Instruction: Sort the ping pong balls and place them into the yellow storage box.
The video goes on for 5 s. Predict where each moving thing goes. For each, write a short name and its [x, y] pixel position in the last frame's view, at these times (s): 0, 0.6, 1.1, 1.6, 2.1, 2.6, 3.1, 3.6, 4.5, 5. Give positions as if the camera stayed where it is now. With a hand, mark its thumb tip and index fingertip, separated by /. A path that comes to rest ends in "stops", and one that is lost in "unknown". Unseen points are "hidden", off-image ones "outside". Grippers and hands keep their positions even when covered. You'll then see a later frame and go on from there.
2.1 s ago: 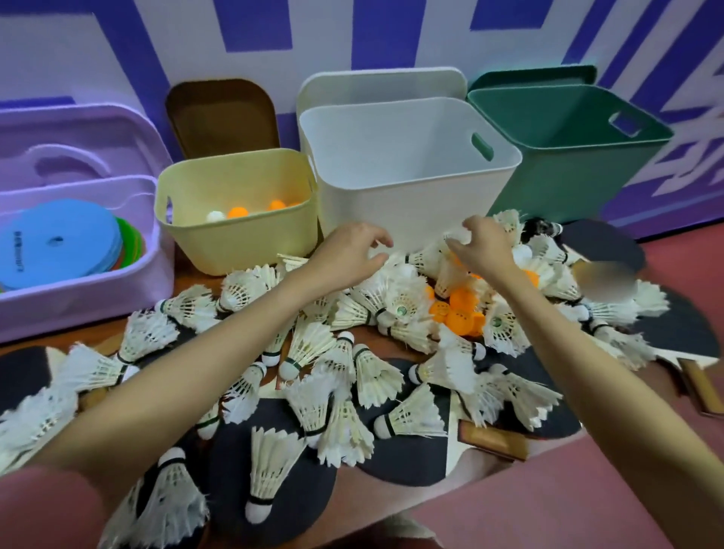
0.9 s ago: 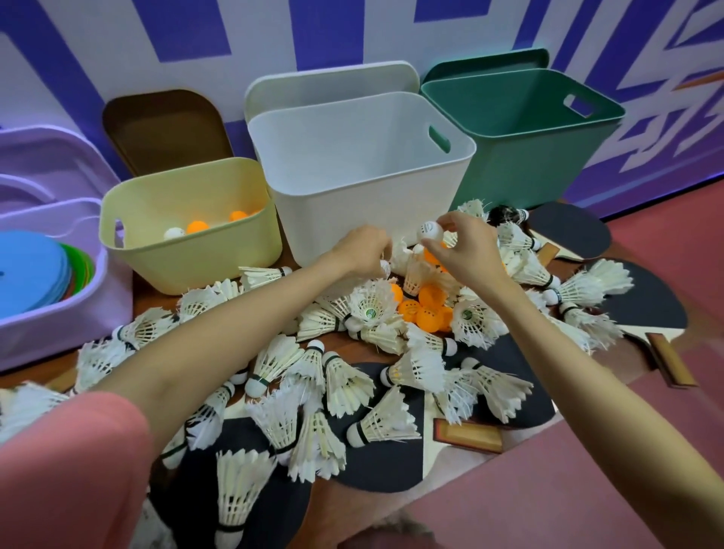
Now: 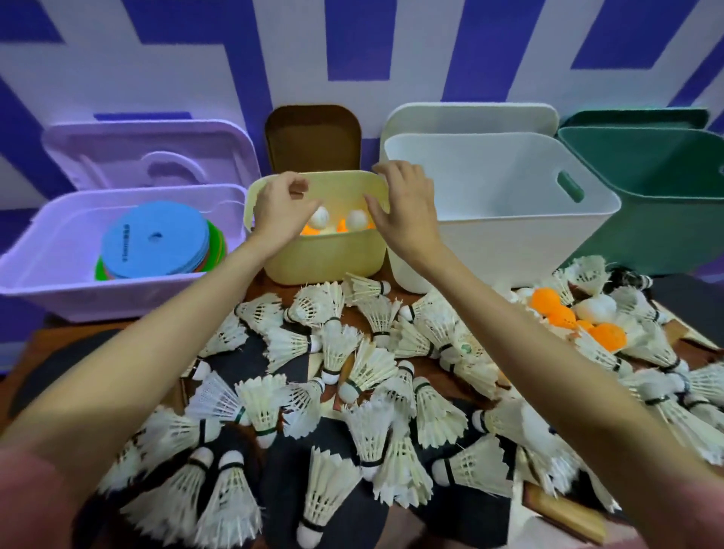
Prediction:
orange ping pong ball: [494, 345] [494, 345] [494, 345] [494, 345] [494, 345] [494, 345] [494, 345] [469, 313] [307, 206] hidden
orange ping pong ball: [534, 347] [534, 347] [533, 346] [530, 346] [540, 348] [535, 339] [545, 339] [536, 332] [366, 200] hidden
left hand: [316, 200]/[308, 185] [481, 311]/[488, 300] [505, 325]/[501, 329] [497, 316]/[500, 311] [485, 329]/[474, 321] [479, 324]/[461, 321] [469, 331]/[450, 316] [489, 328]/[478, 309] [313, 202]/[296, 191] [394, 233]/[396, 224]
right hand: [370, 193]/[377, 173] [544, 280]/[548, 260] [534, 366]/[536, 343] [530, 372]/[535, 352] [548, 359]/[562, 340] [542, 351]/[555, 334] [552, 350]/[565, 335] [542, 345]/[555, 328] [367, 209]/[372, 189] [478, 260]/[480, 241]

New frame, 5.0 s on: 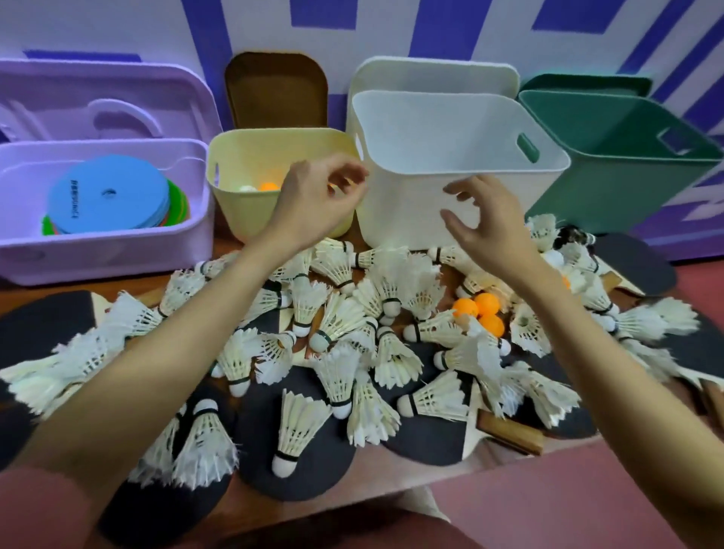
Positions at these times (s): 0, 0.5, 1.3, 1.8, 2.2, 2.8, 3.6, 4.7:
orange ping pong ball: [465, 309] [462, 310] [458, 273] [298, 155] hidden hidden hidden hidden
orange ping pong ball: [486, 303] [486, 303] [487, 305] [378, 188] hidden hidden hidden hidden
orange ping pong ball: [491, 326] [491, 326] [491, 326] [491, 326] [491, 326] [491, 326] [493, 327] [250, 151]
orange ping pong ball: [563, 282] [563, 282] [563, 282] [563, 282] [563, 282] [561, 282] [558, 283] [324, 151]
left hand: [364, 182]/[365, 175] [480, 293]/[478, 287] [476, 285]/[475, 263] [309, 165]/[297, 143] [268, 174]/[258, 151] [444, 261]/[450, 249] [491, 328]/[494, 317] [262, 155]/[243, 135]
right hand: [443, 212]/[445, 193] [498, 319]/[504, 307] [501, 312]/[514, 319] [382, 200]/[380, 173] [322, 165]/[318, 137] [531, 263]/[535, 245] [559, 283]/[569, 277] [329, 163]/[325, 135]

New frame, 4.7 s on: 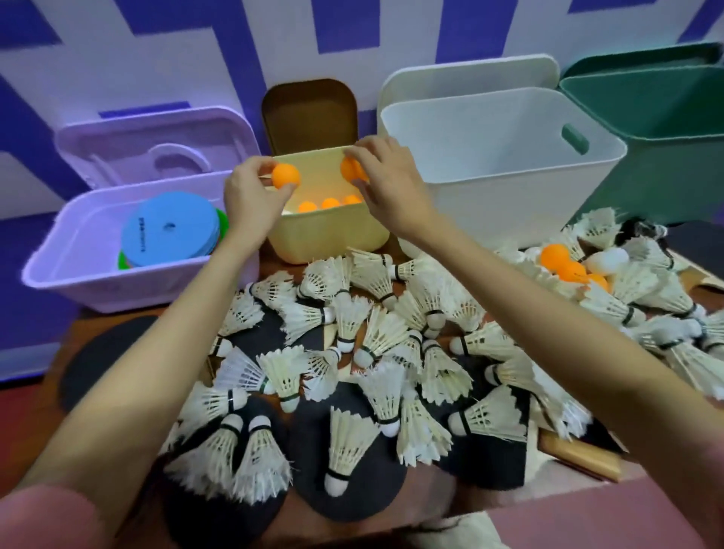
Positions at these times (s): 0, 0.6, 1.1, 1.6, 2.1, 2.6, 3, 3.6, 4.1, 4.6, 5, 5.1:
orange ping pong ball: [554, 257] [554, 257] [554, 257] [557, 253] [481, 218] [284, 172] hidden hidden hidden hidden hidden hidden
white ping pong ball: [601, 263] [601, 263] [601, 263] [572, 247] [535, 227] [349, 161] hidden hidden hidden hidden hidden hidden
white ping pong ball: hidden hidden hidden hidden hidden hidden hidden hidden hidden hidden [569, 254] [545, 246]
white ping pong ball: hidden hidden hidden hidden hidden hidden hidden hidden hidden [643, 293] [626, 278] [604, 275]
left hand: [295, 180]/[277, 162] [420, 215]/[423, 201] [560, 257]/[567, 238] [557, 256]/[564, 239] [484, 229]/[481, 199] [293, 180]/[279, 158] [338, 194]/[337, 176] [534, 267]/[542, 257] [560, 255]/[561, 258] [545, 275]/[544, 271] [566, 260]/[569, 241] [550, 256]/[550, 234]
right hand: [359, 180]/[354, 153] [501, 229]/[502, 207] [625, 270]/[625, 240] [602, 262]/[590, 247] [529, 232]/[532, 212] [351, 171]/[347, 150] [405, 201]/[406, 181] [639, 323]/[621, 292] [625, 338]/[613, 326] [636, 304]/[643, 280] [615, 283]/[629, 259] [594, 279]/[613, 251]

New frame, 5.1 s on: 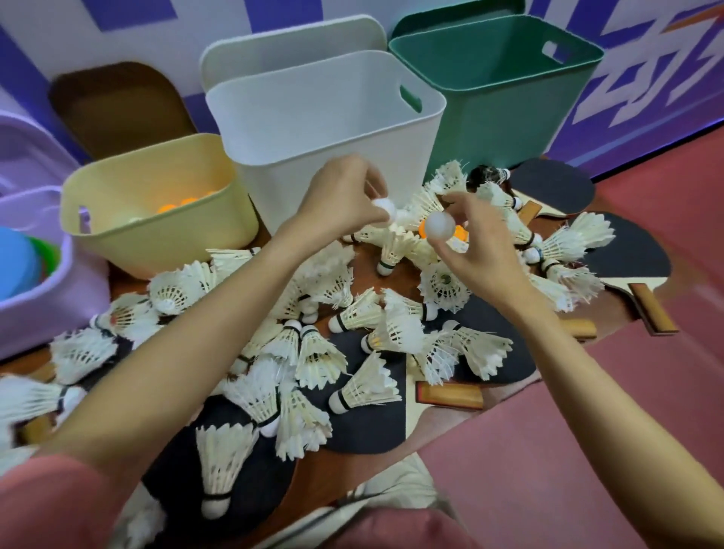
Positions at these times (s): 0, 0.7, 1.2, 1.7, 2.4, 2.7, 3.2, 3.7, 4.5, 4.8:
white ping pong ball: [382, 209] [111, 181] hidden hidden hidden hidden hidden hidden hidden hidden
white ping pong ball: [439, 226] [173, 160] hidden hidden hidden hidden hidden hidden hidden hidden
orange ping pong ball: [429, 228] [429, 228] [429, 228] [429, 228] [429, 225] [379, 178] [144, 176] hidden hidden hidden
orange ping pong ball: [458, 234] [458, 234] [458, 234] [458, 234] [453, 225] [433, 185] [226, 173] hidden hidden hidden
left hand: [387, 218]/[385, 196] [119, 183]/[102, 167] [174, 161]/[179, 149] [416, 218]/[422, 202] [428, 226]/[427, 215] [379, 188]/[377, 163] [150, 189]/[133, 166] [128, 185]/[126, 165] [400, 202]/[408, 191] [394, 203]/[406, 209]
right hand: [430, 232]/[443, 202] [185, 169]/[171, 145] [302, 185]/[297, 162] [471, 215]/[465, 203] [454, 218]/[459, 220] [429, 193]/[433, 171] [232, 190]/[230, 159] [199, 185]/[188, 159] [466, 202]/[475, 189] [473, 197]/[477, 196]

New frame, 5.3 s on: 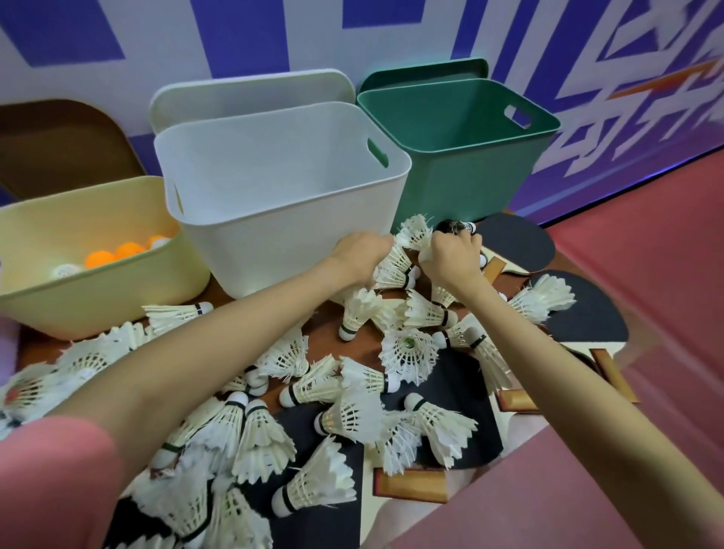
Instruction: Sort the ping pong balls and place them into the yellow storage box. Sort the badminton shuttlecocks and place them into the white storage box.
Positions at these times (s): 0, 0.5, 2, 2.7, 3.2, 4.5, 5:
white ping pong ball: hidden [303, 218] [84, 256] stops
white ping pong ball: [425, 256] [360, 241] [115, 247] stops
stack of white shuttlecocks: hidden hidden [335, 286] [335, 262] [186, 288] outside outside
white feather shuttlecock: hidden hidden hidden hidden hidden [67, 363] outside
left hand: [368, 284]/[376, 255] [297, 242]/[290, 209] [320, 281]/[322, 275] [326, 273]/[325, 243] [203, 309]/[164, 263] outside outside
right hand: [438, 254]/[444, 258] [350, 255]/[363, 236] [363, 259]/[355, 252] [351, 258]/[341, 237] [212, 284]/[213, 239] [53, 389]/[45, 332] outside

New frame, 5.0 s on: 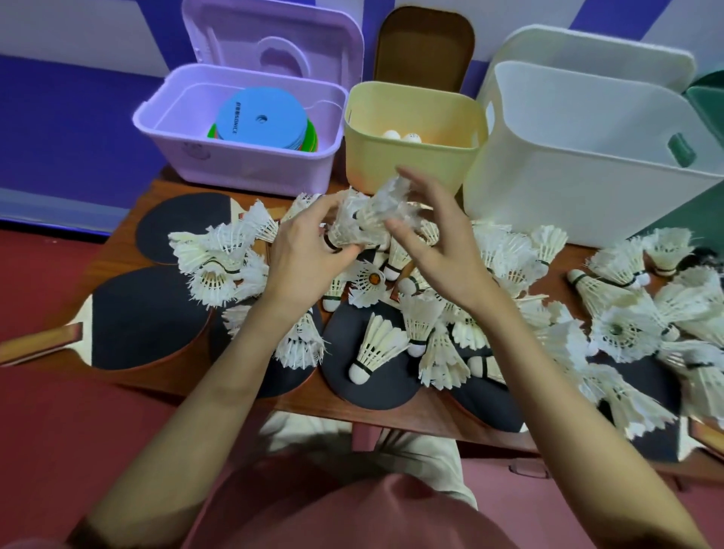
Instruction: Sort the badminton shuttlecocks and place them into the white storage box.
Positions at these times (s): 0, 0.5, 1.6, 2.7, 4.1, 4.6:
stack of white shuttlecocks: [353, 222] [343, 249] [334, 265] [301, 242] [572, 119] [531, 154]
white feather shuttlecock: [378, 346] [378, 346] [350, 249] hidden hidden hidden
white feather shuttlecock: [390, 203] [360, 234] hidden hidden hidden hidden
left hand: [366, 243]/[350, 199] [353, 280]/[325, 239] [339, 294]/[312, 240] [309, 276]/[280, 227] [546, 129]/[541, 107] [513, 159]/[522, 138]
right hand: [389, 217]/[400, 171] [404, 244]/[403, 216] [381, 255]/[374, 241] [436, 234]/[431, 241] [593, 116]/[595, 124] [551, 154]/[560, 162]

